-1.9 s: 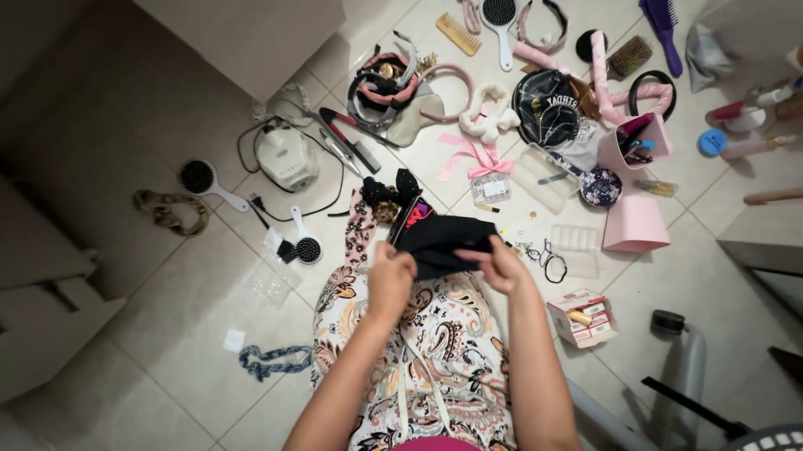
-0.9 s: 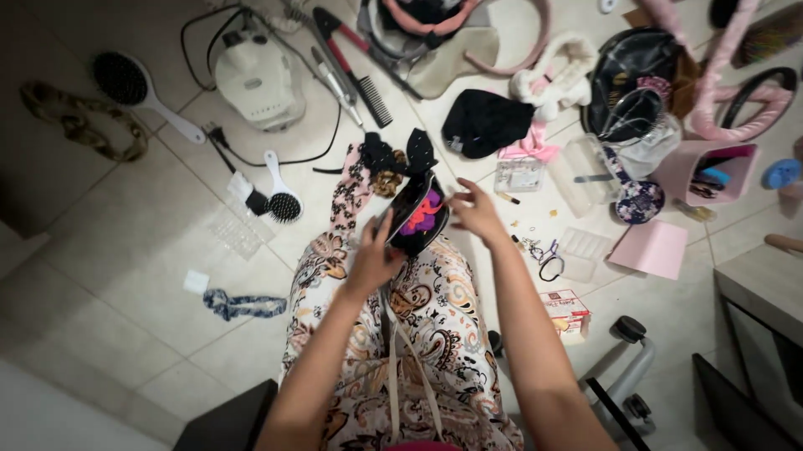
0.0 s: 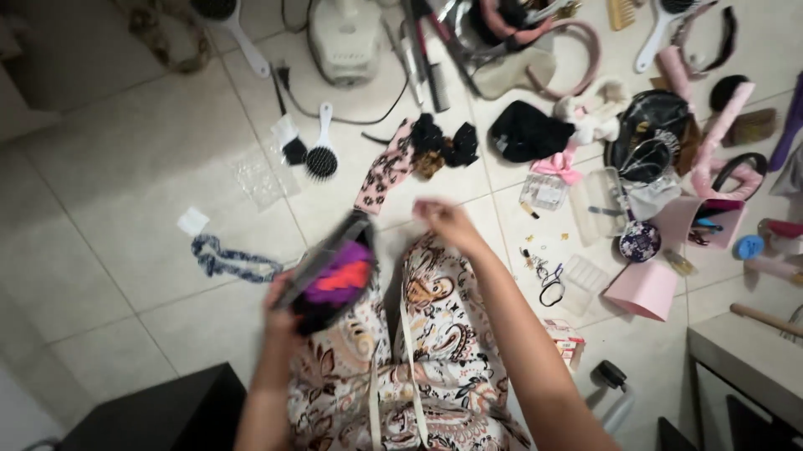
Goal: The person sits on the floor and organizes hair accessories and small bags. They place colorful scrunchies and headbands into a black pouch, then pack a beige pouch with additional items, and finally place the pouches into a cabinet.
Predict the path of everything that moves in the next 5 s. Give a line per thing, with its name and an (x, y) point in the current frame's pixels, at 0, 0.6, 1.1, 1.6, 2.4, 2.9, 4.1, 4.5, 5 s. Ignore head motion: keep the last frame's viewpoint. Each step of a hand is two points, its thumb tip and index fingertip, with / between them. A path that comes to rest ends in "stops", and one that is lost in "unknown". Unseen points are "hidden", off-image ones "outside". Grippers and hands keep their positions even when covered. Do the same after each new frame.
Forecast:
glossy black zip pouch: (329, 276) (290, 276) (313, 278) (374, 346) (350, 424) (346, 391) (356, 386) (345, 365) (382, 375)
black and leopard scrunchies: (440, 145) (450, 173) (493, 184) (355, 350) (357, 414) hidden (379, 326) (361, 288) (358, 330)
red scrunchie: (345, 277) (299, 259) (317, 262) (373, 409) outside outside outside outside (464, 417)
left hand: (285, 280)/(295, 270) (264, 311)/(266, 296) (280, 312)/(275, 290) (348, 338)/(353, 321) (370, 352)/(379, 338) (354, 346)/(364, 327) (342, 302)/(373, 294) (307, 293)/(359, 287) (302, 333)/(330, 312)
right hand: (416, 215)/(419, 200) (464, 191)/(458, 179) (502, 182)/(490, 164) (368, 361)/(360, 352) outside/(339, 434) (355, 422)/(368, 387) (381, 415)/(382, 399) (371, 446)/(355, 424) (447, 355)/(443, 319)

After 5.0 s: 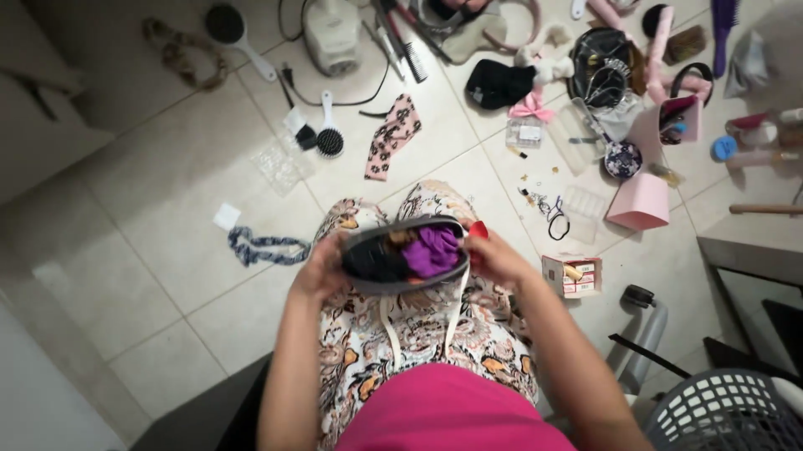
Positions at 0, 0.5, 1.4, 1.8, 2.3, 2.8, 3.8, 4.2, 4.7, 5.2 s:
glossy black zip pouch: (405, 254) (410, 265) (402, 245) (408, 240) (417, 262) (423, 263) (420, 262) (413, 262) (410, 257) (409, 265)
black and leopard scrunchies: (379, 256) (417, 295) hidden hidden hidden hidden hidden hidden hidden hidden
red scrunchie: (477, 233) hidden hidden hidden (419, 261) (425, 261) (427, 247) (414, 241) (412, 224) (412, 237)
left hand: (331, 244)/(351, 236) (406, 298)/(384, 228) (424, 242)/(389, 231) (422, 263)/(417, 241) (390, 210)/(408, 216) (388, 202)/(411, 218) (407, 219)/(413, 230) (411, 223)/(416, 234) (420, 237)/(409, 208) (412, 227)/(420, 223)
right hand: (458, 242)/(450, 224) (406, 216)/(395, 210) (407, 291)/(404, 283) (422, 211)/(418, 208) (405, 218)/(396, 210) (409, 221)/(407, 212) (410, 210)/(416, 196) (423, 241)/(420, 228) (416, 226)/(426, 217) (426, 236)/(434, 232)

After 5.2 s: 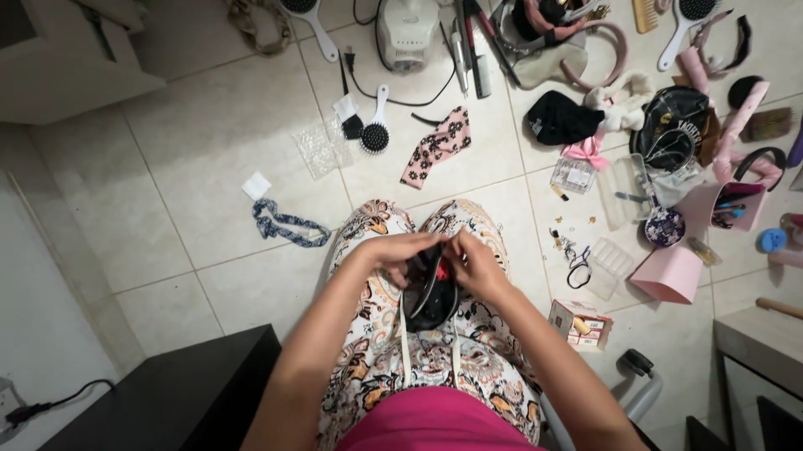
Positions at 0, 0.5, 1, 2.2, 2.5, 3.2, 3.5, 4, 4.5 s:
glossy black zip pouch: (429, 288) (427, 269) (444, 217) (450, 211) (464, 184) (458, 142) stops
gold satin headband: (260, 25) (260, 25) (260, 25) (260, 25) (260, 25) (260, 25) (260, 25) (237, 95) (453, 282)
peach bow: hidden hidden hidden outside outside outside outside (458, 106) (461, 326)
white dotted fabric headband: hidden hidden outside outside outside outside outside (484, 104) (513, 304)
left hand: (438, 245)/(445, 239) (443, 225)/(450, 215) (433, 256)/(449, 218) (372, 193)/(376, 175) (286, 95)/(266, 74) (259, 49)/(247, 43) (261, 55)/(252, 53) (263, 107)/(264, 105) (430, 295)/(444, 278)
right hand: (449, 256)/(459, 255) (450, 279)/(457, 281) (451, 237)/(468, 239) (462, 210)/(478, 185) (480, 178)/(481, 150) outside outside (506, 111)/(499, 108) (509, 296)/(493, 307)

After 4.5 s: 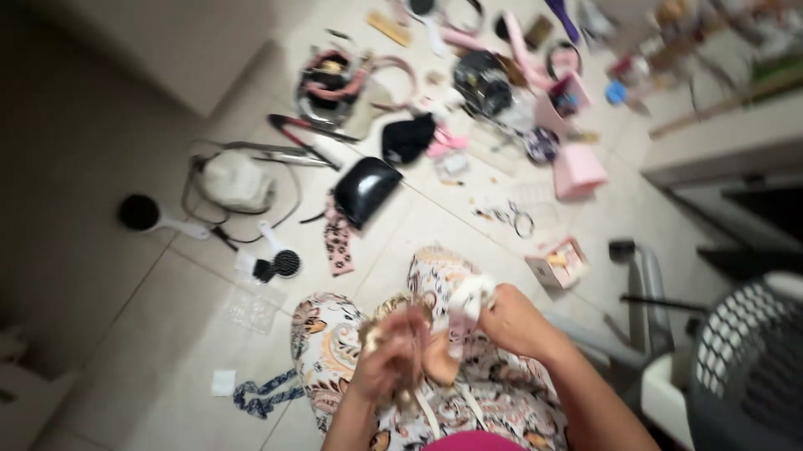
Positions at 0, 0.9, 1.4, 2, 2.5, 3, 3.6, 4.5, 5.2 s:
gold satin headband: (383, 328) (485, 305) (461, 301) (373, 211) hidden hidden hidden hidden hidden
peach bow: (439, 357) (589, 212) (471, 231) (368, 208) (414, 158) (416, 215) (429, 227) (374, 280) (388, 303)
white dotted fabric headband: (469, 301) (541, 271) (462, 242) (378, 172) hidden hidden hidden hidden hidden
pink ribbon bow: (445, 140) (445, 140) (445, 140) (440, 146) (419, 167) (423, 223) (449, 227) (352, 251) (388, 261)
round black pouch with beige lining: (482, 81) (482, 81) (482, 81) (482, 81) (482, 81) (492, 57) (521, 25) (419, 249) (440, 269)
left hand: (404, 344)/(412, 317) (459, 327)/(494, 307) (447, 252)/(467, 246) (378, 230)/(374, 229) (434, 168)/(422, 171) (433, 230)/(398, 245) (459, 259)/(443, 253) (384, 253)/(390, 264) (418, 290)/(408, 280)
right hand: (476, 292)/(475, 310) (562, 254)/(551, 231) (497, 287)/(488, 281) (442, 138)/(452, 129) (463, 132)/(460, 130) (476, 101)/(479, 94) (499, 61)/(511, 70) (456, 257)/(451, 233) (480, 214)/(477, 208)

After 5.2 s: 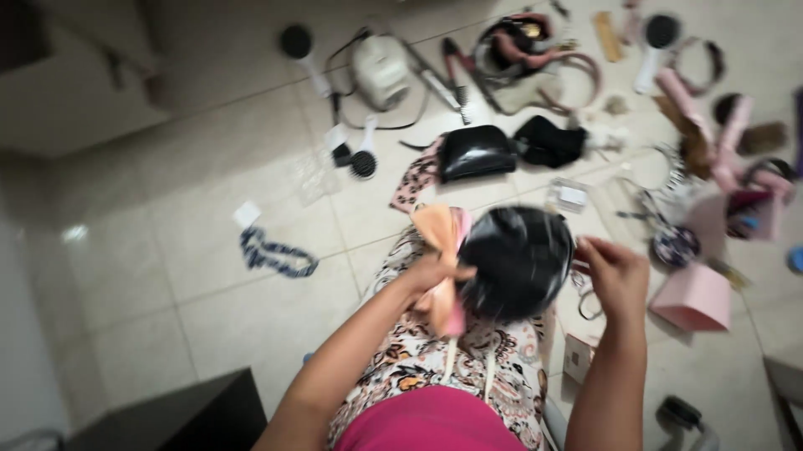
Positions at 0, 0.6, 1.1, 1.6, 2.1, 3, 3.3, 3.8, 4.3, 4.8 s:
gold satin headband: hidden hidden (429, 214) (389, 247) (520, 172) (481, 203) (468, 228) (471, 245) (486, 256) (478, 256)
peach bow: (439, 263) (469, 254) (473, 248) (464, 257) (522, 344) (506, 266) (505, 268) hidden hidden hidden
white dotted fabric headband: hidden hidden hidden (441, 233) (588, 218) (496, 240) (493, 244) hidden hidden hidden
pink ribbon bow: (460, 232) (502, 225) (482, 221) (457, 215) (661, 264) hidden hidden hidden hidden hidden
round black pouch with beige lining: (514, 263) (542, 287) (515, 257) (497, 262) (521, 269) (493, 252) (489, 257) (490, 249) (496, 256) (486, 261)
blue patterned headband: (276, 253) (276, 253) (276, 253) (276, 253) (276, 253) (276, 253) (276, 253) (276, 253) (281, 245) (295, 242)
left hand: (471, 273)/(463, 261) (501, 272)/(500, 272) (512, 257)/(481, 243) (442, 280)/(425, 267) (529, 317)/(565, 256) (491, 242)/(486, 242) (479, 196)/(474, 189) (486, 282)/(499, 264) (302, 257)/(293, 252) (314, 231)/(308, 235)
right hand: (587, 241)/(584, 237) (631, 272)/(613, 252) (540, 279)/(541, 245) (549, 249)/(548, 231) (526, 268)/(530, 261) (543, 260)/(537, 234) (544, 261)/(536, 235) (523, 248)/(519, 248) (531, 253)/(525, 257) (522, 259)/(517, 259)

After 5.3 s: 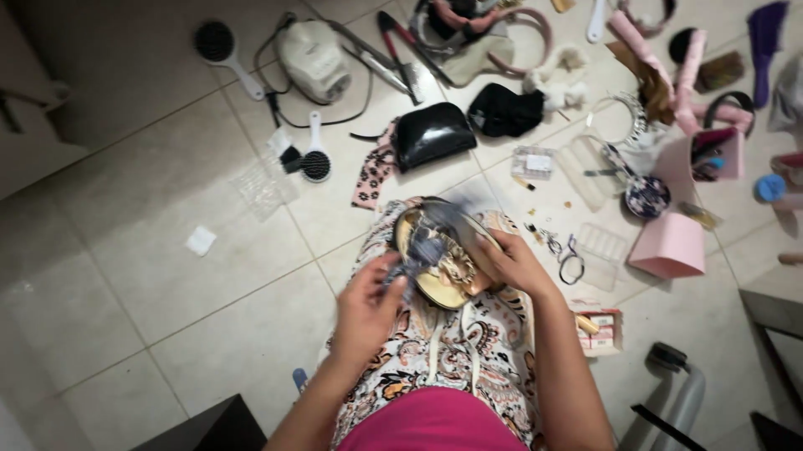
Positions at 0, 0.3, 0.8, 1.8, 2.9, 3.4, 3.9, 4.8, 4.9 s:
gold satin headband: (449, 266) (440, 232) (444, 205) hidden hidden hidden hidden hidden hidden
round black pouch with beige lining: (445, 253) (449, 250) (449, 222) (487, 168) (485, 174) (482, 184) (482, 179) (486, 175) (486, 171)
blue patterned headband: (424, 248) (458, 280) (469, 206) (479, 169) (479, 178) (475, 185) (476, 179) (480, 175) (480, 172)
black fabric headband: hidden hidden hidden (452, 9) (461, 17) (552, 69) (637, 76) (589, 66) (589, 66)
tangle of gray and black headbands: (449, 23) (449, 23) (449, 23) (449, 23) (475, 23) (497, 76) (539, 76) (498, 76) (497, 84)
left hand: (398, 286)/(391, 257) (451, 275)/(461, 265) (461, 269)/(465, 251) (470, 176)/(460, 176) (468, 186)/(456, 171) (463, 192)/(452, 181) (462, 191)/(453, 172) (467, 188)/(458, 167) (467, 186)/(458, 164)
right hand: (479, 242)/(482, 249) (485, 246)/(478, 248) (485, 240)/(489, 218) (487, 60)/(485, 44) (464, 31)/(471, 15) (576, 69)/(569, 65) (655, 81)/(646, 71) (485, 95)/(495, 73) (485, 100)/(493, 84)

